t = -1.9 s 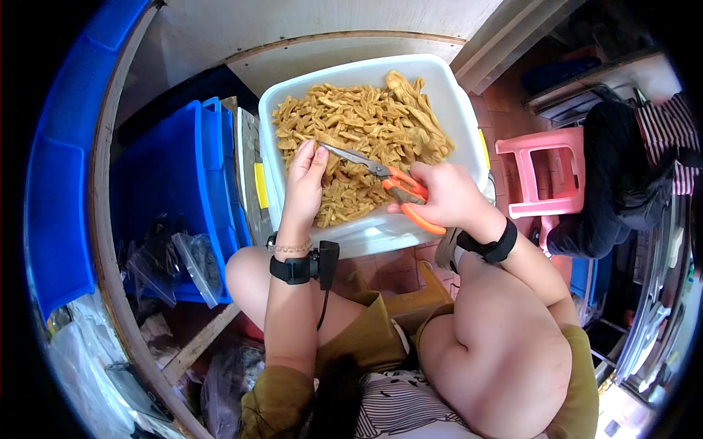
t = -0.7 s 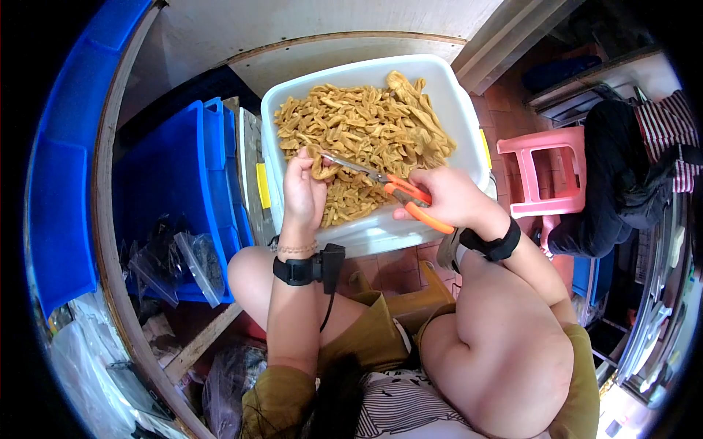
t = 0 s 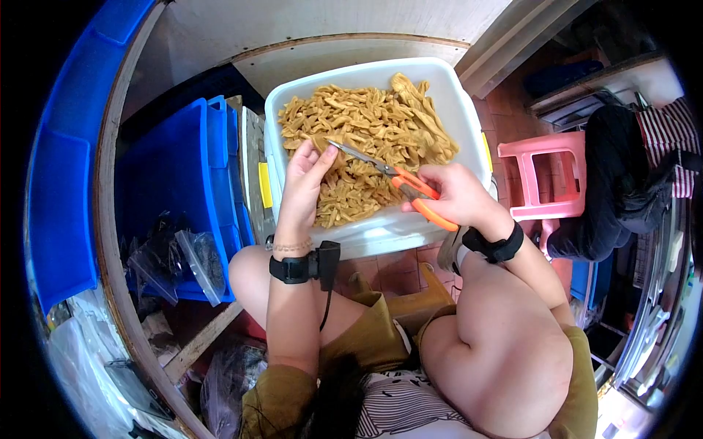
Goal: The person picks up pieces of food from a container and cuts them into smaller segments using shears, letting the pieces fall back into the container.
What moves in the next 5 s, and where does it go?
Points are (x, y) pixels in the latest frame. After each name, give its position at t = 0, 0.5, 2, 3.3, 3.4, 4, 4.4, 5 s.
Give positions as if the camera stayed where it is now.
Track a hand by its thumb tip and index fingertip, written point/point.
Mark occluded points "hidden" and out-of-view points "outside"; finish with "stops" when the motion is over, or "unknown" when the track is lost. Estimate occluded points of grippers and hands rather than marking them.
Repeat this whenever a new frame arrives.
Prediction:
tan dried food strip: (327, 151) (328, 152) (339, 164) (332, 149) (332, 149) (334, 154) (350, 168) (337, 152)
left hand: (333, 145)/(328, 134) (327, 142)/(332, 135) (351, 162)/(343, 156) (338, 143)/(333, 136) (339, 143)/(330, 136) (335, 145)/(330, 141) (353, 158)/(350, 151) (339, 147)/(335, 136)

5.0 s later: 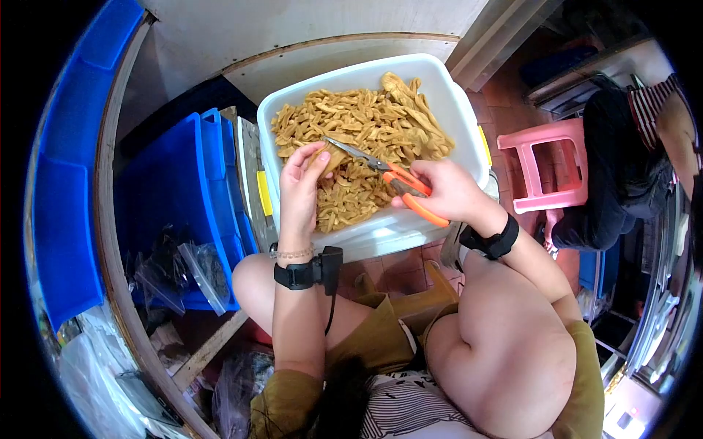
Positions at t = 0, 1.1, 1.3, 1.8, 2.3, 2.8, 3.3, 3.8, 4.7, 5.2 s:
left hand: (330, 152)/(326, 142) (311, 147)/(301, 148) (319, 150)/(307, 150) (341, 154)/(322, 154) (348, 159)/(322, 157) (339, 154)/(324, 152) (330, 153)/(314, 147) (342, 160)/(319, 155) (338, 159)/(328, 145) (329, 153)/(323, 144)

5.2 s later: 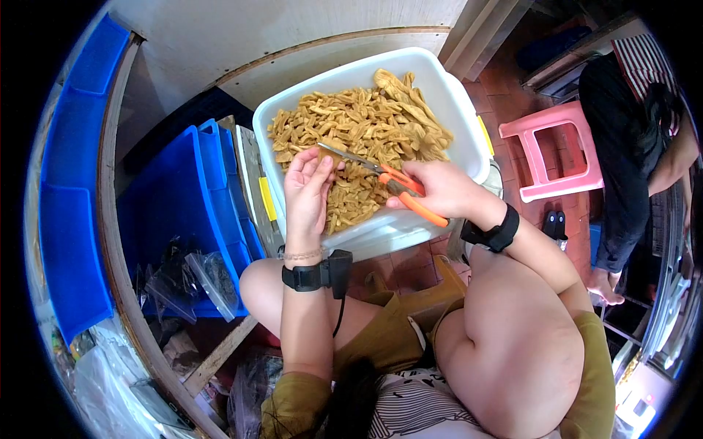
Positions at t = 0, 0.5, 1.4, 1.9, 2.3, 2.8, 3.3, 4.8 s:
tan dried food strip: (326, 157) (326, 160) (311, 147) (325, 149) (326, 152) (320, 153) (336, 167) (332, 162)
left hand: (324, 155)/(318, 147) (321, 155)/(318, 152) (309, 154)/(302, 147) (319, 154)/(313, 145) (323, 154)/(318, 146) (313, 157)/(312, 148) (330, 169)/(331, 162) (330, 160)/(326, 155)

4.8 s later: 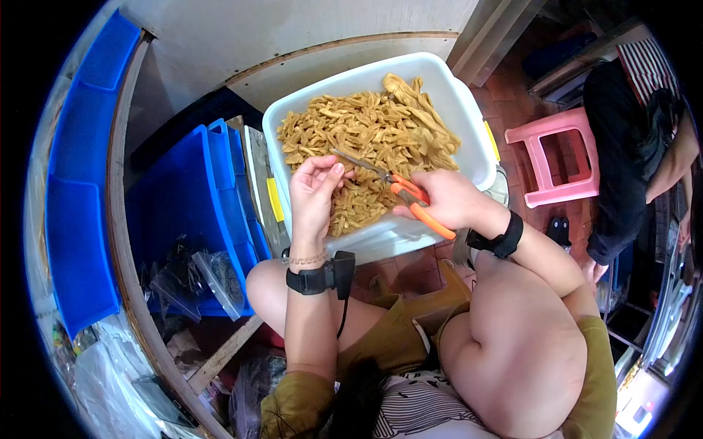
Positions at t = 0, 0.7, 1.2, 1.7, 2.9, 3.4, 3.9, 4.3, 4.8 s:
orange-handled shears: (392, 180) (394, 179) (396, 168) (390, 182) (393, 179) (398, 166) (391, 181) stops
tan dried food strip: (342, 165) (339, 164) (328, 157) (318, 151) (338, 164) (326, 150) (329, 152) (344, 163) (337, 161)
left hand: (340, 163)/(336, 158) (344, 170)/(317, 155) (322, 159)/(299, 158) (313, 157)/(294, 157) (340, 166)/(319, 156) (321, 157)/(316, 148) (320, 160)/(303, 159) (345, 164)/(320, 162) (331, 160)/(313, 161)
right hand: (399, 212)/(427, 196) (400, 207)/(425, 192) (397, 195)/(427, 191) (397, 217)/(427, 198) (399, 209)/(431, 196) (403, 200)/(432, 182) (400, 216)/(430, 193) (395, 215)/(424, 193) (392, 208)/(423, 195)

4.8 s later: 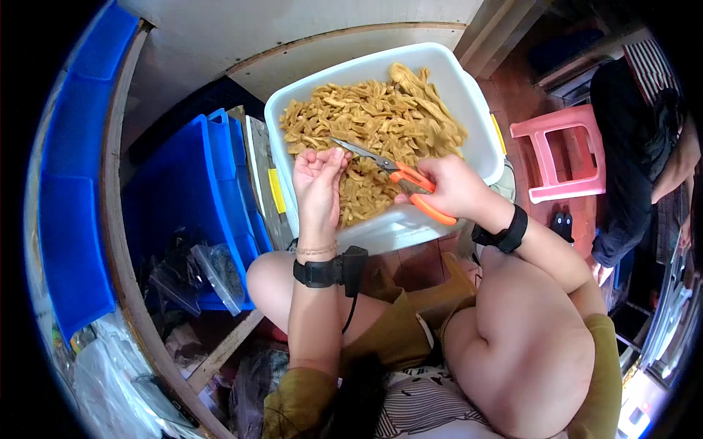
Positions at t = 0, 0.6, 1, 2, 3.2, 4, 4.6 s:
tan dried food strip: (343, 150) (325, 140) (328, 141) (343, 155) (347, 154) (350, 151) (343, 150)
left hand: (336, 150)/(317, 151) (319, 147)/(314, 136) (325, 146)/(319, 136) (344, 155)/(316, 152) (348, 152)/(317, 152) (351, 152)/(320, 153) (342, 153)/(313, 155)

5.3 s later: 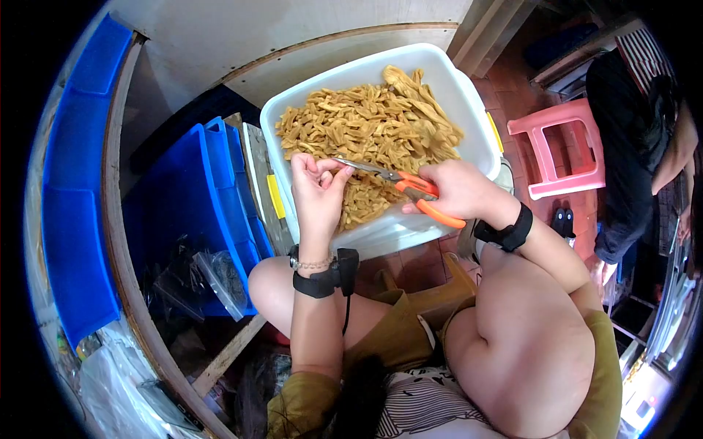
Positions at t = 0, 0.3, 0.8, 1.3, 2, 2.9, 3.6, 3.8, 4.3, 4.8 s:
orange-handled shears: (399, 178) (399, 175) (410, 154) (500, 115) (469, 120) (412, 154) (422, 161) (428, 141) (419, 159) (415, 169)
long tan dried food strip: hidden hidden (411, 94) (411, 94) (415, 97) (316, 168) (362, 171) (344, 173) (354, 180) (356, 184)
left hand: (350, 165)/(317, 162) (344, 161)/(313, 163) (334, 155)/(334, 150) (328, 153)/(334, 149) (337, 155)/(341, 152) (299, 150)/(314, 152) (366, 162)/(376, 159) (346, 155)/(359, 156) (359, 159)/(364, 172) (372, 167)/(379, 172)
right hand: (407, 211)/(436, 189) (408, 205)/(436, 187) (435, 177)/(452, 160) (516, 145)/(531, 120) (482, 140)/(502, 138) (448, 181)/(448, 145) (443, 187)/(452, 174) (448, 176)/(453, 144) (445, 187)/(446, 146) (436, 199)/(444, 170)

